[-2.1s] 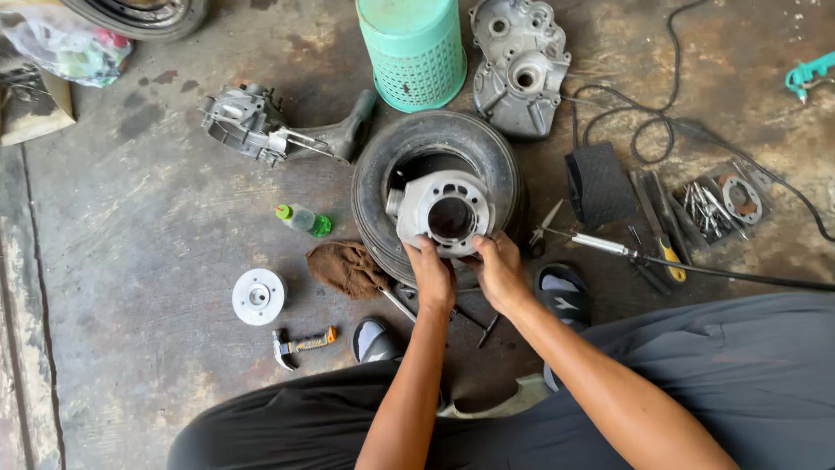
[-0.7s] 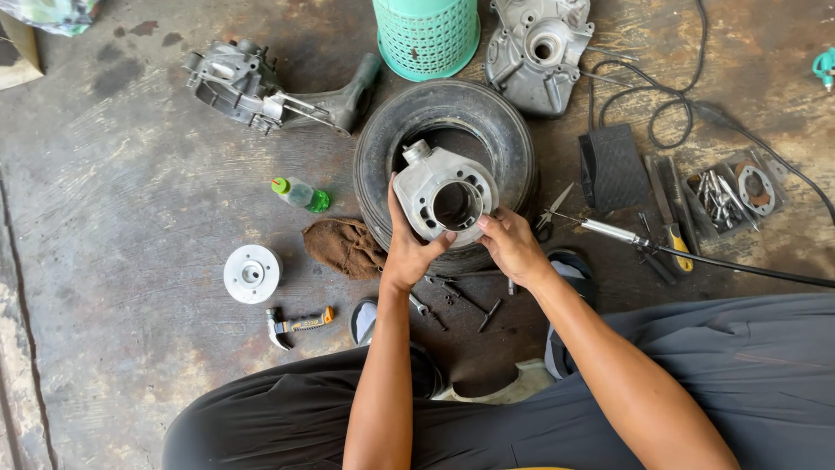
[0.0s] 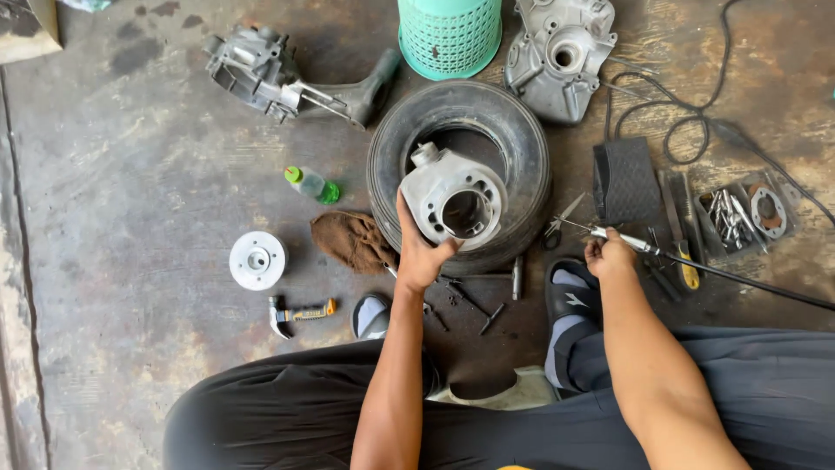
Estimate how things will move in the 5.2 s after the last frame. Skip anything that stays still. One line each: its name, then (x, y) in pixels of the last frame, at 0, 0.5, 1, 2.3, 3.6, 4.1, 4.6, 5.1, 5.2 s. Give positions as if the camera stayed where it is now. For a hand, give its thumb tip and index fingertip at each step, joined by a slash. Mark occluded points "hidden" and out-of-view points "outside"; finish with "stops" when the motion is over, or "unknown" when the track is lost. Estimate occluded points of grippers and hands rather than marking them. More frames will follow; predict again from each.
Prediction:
silver engine cylinder block: (453, 200) (430, 161) (443, 165) (451, 169) (455, 174) (422, 201) (418, 201) stops
silver flex-shaft rotary grinder: (624, 239) (656, 162) (545, 277) (515, 238) (517, 240) (531, 264) (538, 276) (526, 265) (524, 262)
left hand: (475, 237)/(407, 179) (444, 197)/(383, 145) (438, 203)/(402, 149) (453, 207)/(413, 155) (458, 212)/(416, 160) (432, 224)/(379, 187) (418, 231)/(377, 198) (415, 231)/(388, 194) (416, 233)/(388, 195)
right hand: (611, 226)/(607, 237) (621, 147)/(653, 142) (523, 285)/(518, 245) (495, 237)/(491, 215) (496, 239)/(493, 216) (502, 266)/(500, 241) (510, 283)/(508, 245) (500, 272)/(498, 235) (496, 272)/(497, 233)

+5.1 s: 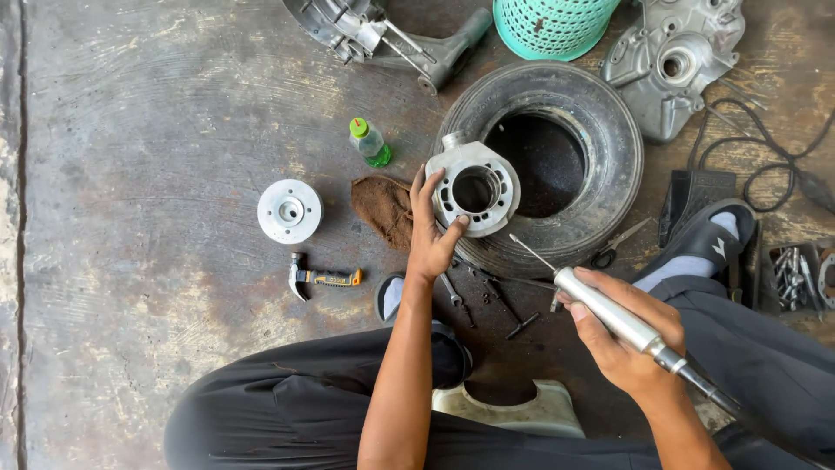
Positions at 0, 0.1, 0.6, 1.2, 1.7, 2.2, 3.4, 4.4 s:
silver flex-shaft rotary grinder: (608, 311) (606, 308) (596, 294) (580, 279) (581, 297) (569, 283) (560, 278) (559, 275)
left hand: (465, 222)/(443, 172) (465, 223)/(442, 172) (463, 219)/(448, 176) (473, 223)/(455, 179) (483, 230)/(472, 185) stops
right hand: (573, 308)/(583, 270) (570, 306)/(583, 268) (560, 297)/(569, 254) (536, 269)/(556, 249) (546, 283)/(545, 264) (537, 269)/(537, 248) (529, 266)/(532, 241) (530, 265)/(532, 240)

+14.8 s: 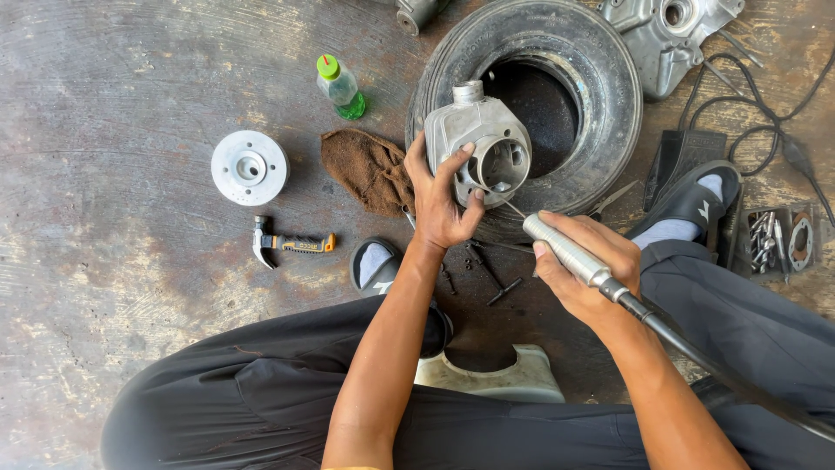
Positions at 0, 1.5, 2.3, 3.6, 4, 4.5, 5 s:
silver flex-shaft rotary grinder: (566, 251) (571, 251) (587, 258) (547, 261) stops
right hand: (532, 237)/(538, 215) (537, 238)/(542, 214) (556, 246)/(557, 220) (516, 253)/(521, 225) stops

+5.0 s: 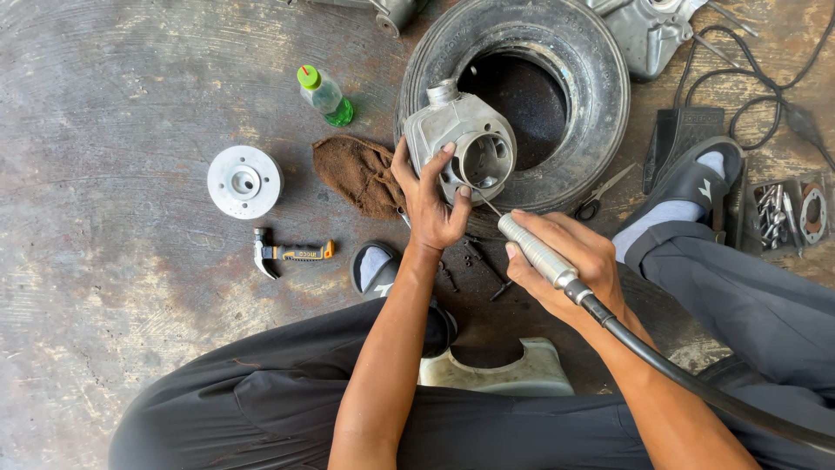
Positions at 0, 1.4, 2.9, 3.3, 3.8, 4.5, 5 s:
silver flex-shaft rotary grinder: (538, 251) (643, 207) (558, 167) (552, 158) (568, 156) (538, 151) (545, 144)
right hand: (509, 243)/(511, 213) (617, 199)/(633, 153) (517, 170)/(542, 147) (511, 164)/(538, 138) (535, 158)/(551, 132) (512, 165)/(524, 137) (511, 157)/(528, 128)

